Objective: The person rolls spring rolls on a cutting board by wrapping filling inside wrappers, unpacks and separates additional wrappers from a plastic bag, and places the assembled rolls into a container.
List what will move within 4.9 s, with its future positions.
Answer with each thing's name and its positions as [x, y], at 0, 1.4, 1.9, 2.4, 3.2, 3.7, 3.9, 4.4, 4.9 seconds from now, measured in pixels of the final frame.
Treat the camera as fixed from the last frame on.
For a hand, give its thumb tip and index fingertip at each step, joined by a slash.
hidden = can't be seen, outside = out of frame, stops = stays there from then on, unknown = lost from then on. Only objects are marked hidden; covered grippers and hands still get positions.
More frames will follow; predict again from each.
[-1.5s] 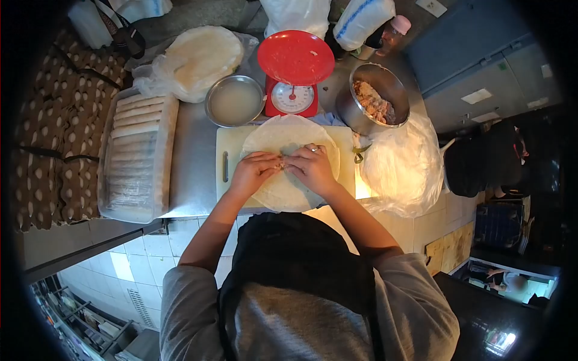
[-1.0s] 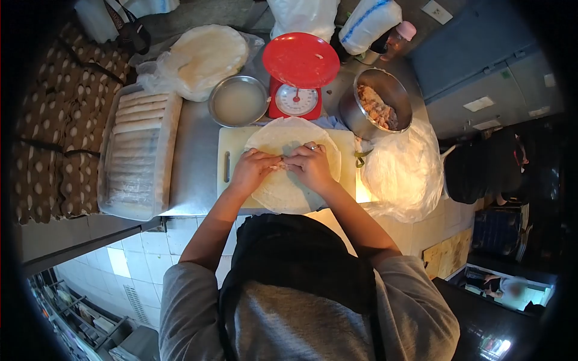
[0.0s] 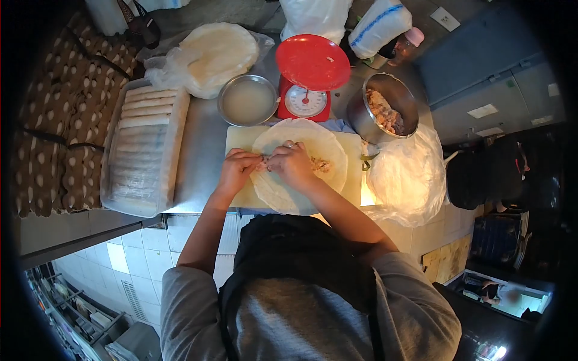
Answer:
spring roll (round wrapper with meat filling): [299, 167] [302, 166] [306, 166] [305, 166] [306, 166] [303, 167] [309, 166] [310, 164] [306, 152]
left hand: [257, 169]/[259, 156] [331, 176]/[338, 162] [282, 172]/[286, 158] [269, 170]/[275, 155] [317, 176]/[321, 160] [336, 178]/[343, 164] [301, 174]/[305, 158] [270, 166]/[272, 148] [296, 178]/[304, 159]
right hand: [272, 170]/[268, 165] [341, 175]/[342, 162] [340, 175]/[338, 160] [339, 173]/[339, 160] [329, 174]/[329, 163] [349, 175]/[349, 161] [351, 185]/[353, 169] [334, 183]/[333, 175] [328, 141]/[328, 135]

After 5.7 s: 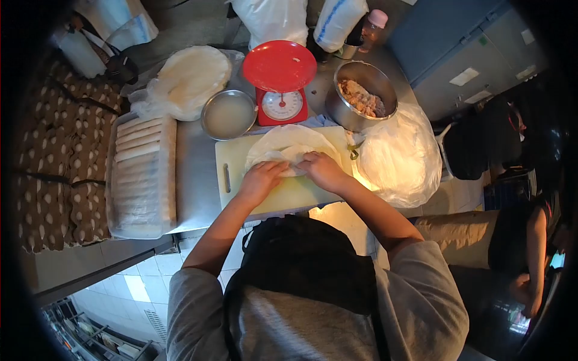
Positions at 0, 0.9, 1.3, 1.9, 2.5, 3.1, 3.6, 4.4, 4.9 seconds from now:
spring roll (round wrapper with meat filling): [292, 161] [293, 161] [292, 162] [291, 170] [295, 175] [292, 177] [288, 177] [292, 176] [298, 178]
left hand: [282, 181]/[286, 167] [262, 157]/[264, 147] [263, 156]/[264, 146] [288, 158]/[296, 145] [293, 168]/[296, 144] [289, 158]/[297, 144] [287, 153]/[295, 144] [291, 168]/[298, 144] [291, 178]/[300, 144]
right hand: [305, 174]/[299, 168] [267, 189]/[257, 179] [257, 194]/[252, 183] [299, 185]/[294, 173] [325, 183]/[322, 170] [304, 190]/[300, 176] [289, 192]/[285, 179] [304, 191]/[298, 177] [327, 187]/[325, 175]

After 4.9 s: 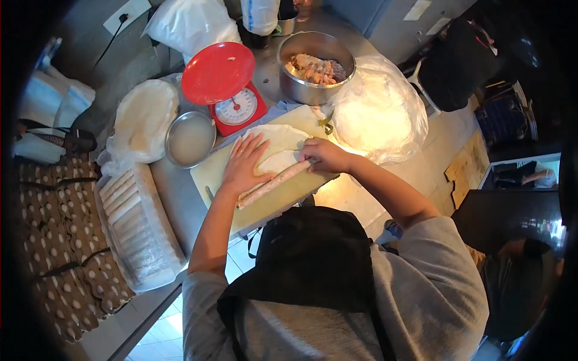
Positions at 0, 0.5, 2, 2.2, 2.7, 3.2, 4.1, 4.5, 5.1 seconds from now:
spring roll (round wrapper with meat filling): [278, 174] [275, 176] [269, 161] [272, 163] [261, 154] [264, 154] [256, 151] [261, 164] [259, 167]
left hand: [272, 177]/[268, 140] [262, 202]/[256, 190] [261, 180]/[253, 160] [258, 186]/[258, 178] [266, 172]/[264, 155] [265, 169]/[259, 153] [254, 165]/[250, 149] [261, 177]/[252, 163] [260, 181]/[250, 164]
right hand: [312, 172]/[305, 162] [311, 173]/[304, 162] [294, 157]/[281, 140] [303, 158]/[294, 152] [283, 154]/[273, 148] [282, 156]/[270, 147] [271, 152]/[258, 143] [276, 163]/[264, 152] [215, 127]/[210, 124]

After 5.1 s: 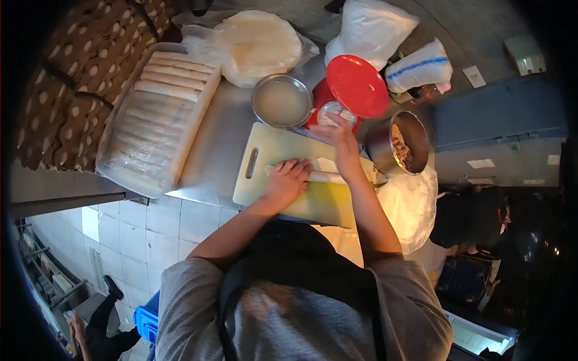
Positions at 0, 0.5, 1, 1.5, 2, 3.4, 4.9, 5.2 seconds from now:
left hand: [305, 185]/[310, 167] [304, 185]/[310, 166] [305, 185]/[309, 168] [288, 186]/[292, 173] [288, 184]/[290, 175] [304, 184]/[309, 177] [317, 168]/[321, 161] [313, 168]/[318, 157]
right hand: [340, 126]/[326, 115] [317, 181]/[332, 159] [314, 177]/[326, 155] [283, 126]/[287, 106] [303, 183]/[308, 158] [341, 184]/[341, 177] [332, 189]/[336, 179] [315, 190]/[318, 171]

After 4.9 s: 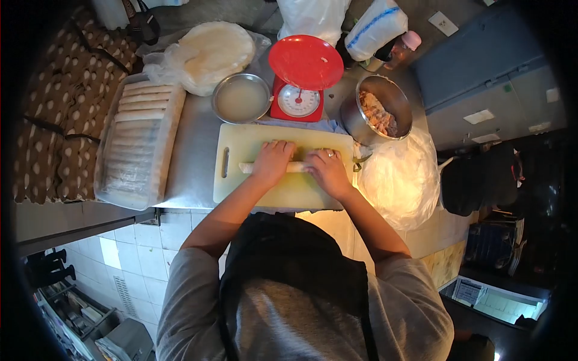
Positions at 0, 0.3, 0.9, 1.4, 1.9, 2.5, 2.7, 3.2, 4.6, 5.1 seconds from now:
spring roll (round wrapper with meat filling): [295, 167] [287, 166] [254, 163] [276, 170] [274, 155] [284, 163] [288, 169] [286, 161] [259, 137] [307, 161]
left hand: [288, 154]/[291, 146] [278, 154]/[280, 142] [283, 168]/[267, 173] [302, 167]/[287, 165] [300, 157]/[283, 160] [314, 175]/[296, 175] [322, 185]/[305, 182] [318, 180]/[301, 175] [249, 77]/[252, 92] [292, 186]/[296, 173]
right hand: [307, 172]/[308, 160] [290, 176]/[287, 156] [278, 186]/[276, 170] [272, 213]/[278, 172] [327, 202]/[300, 151] [330, 184]/[295, 154] [345, 170]/[292, 159] [311, 174]/[294, 155] [281, 147]/[287, 107] [337, 151]/[328, 129]

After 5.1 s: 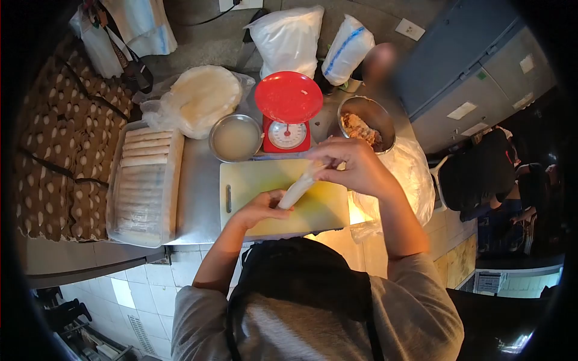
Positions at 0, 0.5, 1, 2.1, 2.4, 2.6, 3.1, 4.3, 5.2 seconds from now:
spring roll (round wrapper with meat filling): [299, 189] [288, 188] [292, 198] [297, 187] [294, 185] [298, 183] [292, 183] [288, 186] [277, 198]
left hand: [290, 212]/[293, 200] [307, 195]/[302, 189] [314, 211]/[307, 204] [320, 196]/[313, 191] [312, 183]/[301, 181] [315, 184]/[303, 183] [308, 178]/[297, 179] [276, 147]/[273, 142] [258, 194]/[254, 195]
right hand: [321, 176]/[310, 158] [292, 220]/[290, 189] [323, 206]/[304, 193] [324, 205]/[309, 185] [301, 213]/[298, 188] [292, 205]/[296, 188] [298, 194]/[300, 182] [310, 190]/[310, 156] [304, 203]/[298, 197]

